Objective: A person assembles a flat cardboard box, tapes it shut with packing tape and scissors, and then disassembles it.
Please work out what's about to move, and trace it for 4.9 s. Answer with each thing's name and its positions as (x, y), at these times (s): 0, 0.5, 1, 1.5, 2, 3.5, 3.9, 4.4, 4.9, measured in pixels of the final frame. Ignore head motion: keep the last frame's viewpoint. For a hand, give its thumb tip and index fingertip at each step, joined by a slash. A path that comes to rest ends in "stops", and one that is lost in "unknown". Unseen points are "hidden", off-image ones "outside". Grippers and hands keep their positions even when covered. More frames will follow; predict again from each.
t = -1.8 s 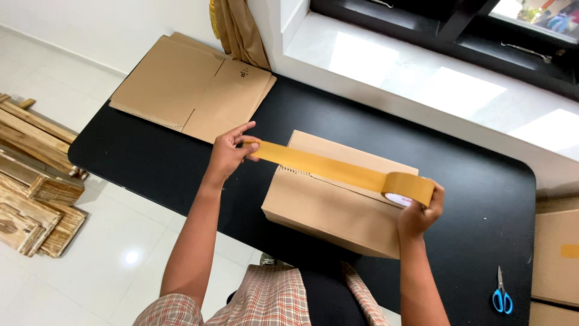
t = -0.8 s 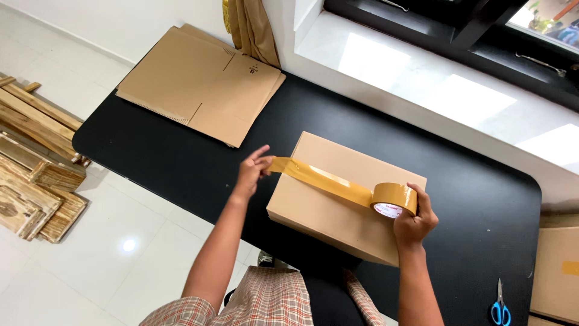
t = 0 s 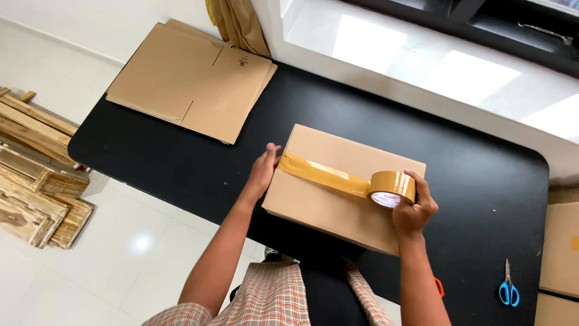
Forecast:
assembled cardboard box: (344, 189) (342, 190) (338, 189) (337, 185) (340, 185) (321, 180) (317, 177) (321, 187) (321, 187)
roll of brown packing tape: (392, 188) (394, 190) (429, 213) (429, 215) (434, 216) (396, 215) (388, 212) (388, 212) (401, 235)
red-handled scissors: (439, 284) (439, 284) (439, 284) (439, 284) (439, 284) (439, 284) (417, 269) (410, 267) (410, 284)
left hand: (270, 143)/(283, 147) (303, 151)/(299, 152) (298, 150)/(294, 152) (299, 148)/(294, 149) (286, 135)/(295, 156) (285, 136)/(282, 148) (286, 134)/(276, 135) (445, 191)/(462, 183) (428, 241)/(438, 240)
right hand: (410, 186)/(406, 176) (414, 196)/(411, 178) (445, 217)/(439, 197) (440, 223)/(432, 201) (355, 208)/(374, 184) (411, 228)/(416, 218) (409, 283)/(417, 278) (397, 278)/(401, 277) (408, 288)/(389, 289)

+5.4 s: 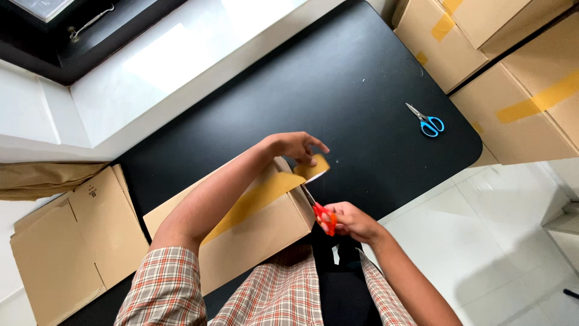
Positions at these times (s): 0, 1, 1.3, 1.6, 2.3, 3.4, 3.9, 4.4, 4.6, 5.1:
assembled cardboard box: (235, 222) (235, 222) (235, 222) (235, 222) (214, 198) (185, 195) (171, 186) (169, 215) (182, 204) (183, 213)
roll of brown packing tape: (313, 168) (294, 108) (321, 150) (346, 141) (332, 151) stops
red-handled scissors: (318, 210) (347, 182) stops
left hand: (314, 165)/(327, 153) (301, 124)/(304, 115) (319, 178)/(326, 172) (244, 194)/(238, 180) (148, 224)/(155, 235) (135, 220)/(128, 202) (114, 236)/(113, 224) (108, 237)/(107, 224) (130, 219)/(122, 196) (132, 218)/(133, 197)
right hand: (320, 213)/(320, 223) (300, 181)/(292, 178) (342, 139)/(339, 140) (343, 153)/(347, 145) (248, 162)/(263, 154) (234, 172)/(226, 177) (234, 180)/(260, 160) (236, 173)/(238, 162) (250, 181)/(233, 160) (249, 199)/(242, 192)

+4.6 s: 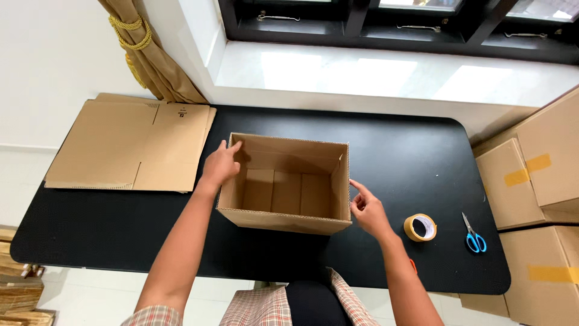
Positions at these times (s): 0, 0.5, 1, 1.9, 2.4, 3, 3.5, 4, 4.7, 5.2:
assembled cardboard box: (286, 183) (288, 190) (286, 189) (293, 189) (300, 196) (299, 199) (311, 211) stops
roll of brown packing tape: (420, 227) (420, 227) (420, 227) (420, 227) (420, 227) (420, 227) (391, 204) (372, 192) (314, 211) (303, 209)
left hand: (235, 165)/(242, 145) (273, 166)/(264, 152) (226, 237)/(232, 206) (264, 201)/(248, 175) (256, 189)/(248, 191) (251, 188)/(245, 185) (261, 199)/(257, 183) (265, 204)/(250, 188) (263, 202)/(259, 185) (283, 209)/(285, 203)
right hand: (353, 204)/(350, 181) (337, 217)/(330, 208) (343, 199)/(339, 196) (330, 188)/(330, 179) (341, 197)/(354, 199) (407, 221)/(392, 231) (385, 213)/(376, 216) (378, 202)/(376, 207) (324, 213)/(335, 213) (315, 217)/(319, 209)

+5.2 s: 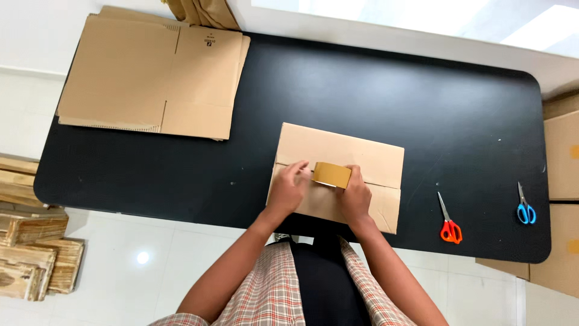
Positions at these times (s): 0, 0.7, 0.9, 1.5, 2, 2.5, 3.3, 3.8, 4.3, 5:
roll of brown packing tape: (332, 175) (336, 177) (334, 176) (342, 170) (337, 170) (345, 173) (337, 170) (336, 170) (335, 170) (345, 171)
left hand: (308, 171)/(310, 164) (318, 170)/(316, 171) (312, 168)/(310, 171) (290, 160)/(291, 163) (293, 158)/(288, 161) (277, 153)/(274, 156) (272, 153)/(270, 154) (286, 157)/(284, 157) (281, 174)/(277, 172) (306, 183)/(302, 150)
right hand: (342, 180)/(347, 171) (344, 182)/(351, 171) (348, 183)/(350, 168) (360, 179)/(352, 159) (357, 175)/(348, 153) (364, 180)/(353, 160) (354, 171)/(343, 158) (349, 171)/(340, 158) (345, 172)/(340, 159) (362, 179)/(363, 156)

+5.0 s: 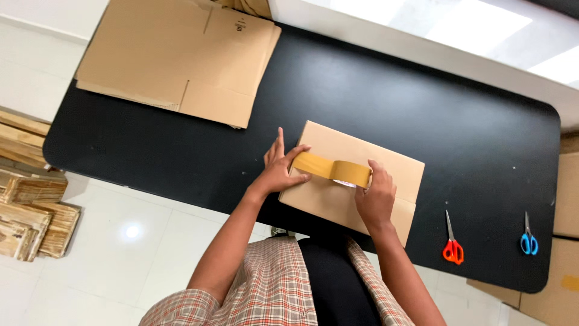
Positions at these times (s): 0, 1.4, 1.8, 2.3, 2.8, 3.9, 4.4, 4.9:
assembled cardboard box: (353, 181) (345, 183) (344, 184) (339, 186) (333, 185) (347, 191) stops
roll of brown packing tape: (350, 174) (413, 204) (436, 212) (408, 207) (407, 201) (407, 201) (383, 194) (393, 195)
red-handled scissors: (451, 242) (451, 242) (451, 242) (451, 242) (451, 242) (451, 242) (446, 240) (435, 242)
left hand: (309, 180)/(310, 147) (317, 190)/(304, 144) (315, 189)/(301, 143) (311, 191)/(294, 145) (280, 159)/(271, 141) (345, 179)/(355, 165) (404, 192)/(388, 185) (402, 196)/(394, 191)
right hand: (365, 184)/(370, 160) (426, 215)/(431, 195) (449, 222)/(452, 206) (418, 215)/(420, 201) (393, 216)/(390, 202) (415, 244)/(421, 246) (413, 247)/(426, 244) (409, 254)/(416, 252)

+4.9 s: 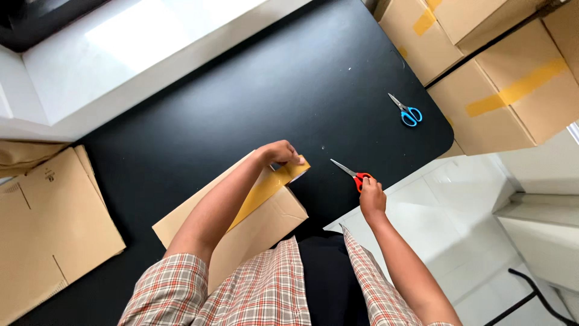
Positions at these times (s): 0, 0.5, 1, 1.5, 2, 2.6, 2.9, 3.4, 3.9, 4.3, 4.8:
assembled cardboard box: (232, 219) (232, 219) (232, 219) (232, 219) (234, 218) (232, 219) (236, 220) (239, 221) (293, 204) (444, 264) outside
roll of brown packing tape: (297, 168) (300, 168) (300, 168) (299, 129) (247, 174) (308, 152) (333, 144) stops
red-handled scissors: (356, 176) (329, 208) (306, 197) (342, 181) (350, 178) stops
left hand: (304, 163)/(298, 162) (306, 161)/(301, 160) (306, 163)/(301, 162) (300, 145)/(293, 137) (254, 193)/(247, 195) (267, 202)/(258, 187) (193, 245)/(185, 239) (205, 251)/(186, 251) (224, 207)/(218, 181) (386, 218)/(393, 184) (482, 185)/(492, 157)
right hand: (362, 188)/(366, 181) (339, 213)/(334, 219) (312, 202)/(312, 210) (353, 188)/(352, 187) (289, 184)/(284, 163) (303, 168)/(314, 160) (329, 159)/(331, 153) (279, 183)/(298, 166) (373, 208)/(372, 208) outside outside

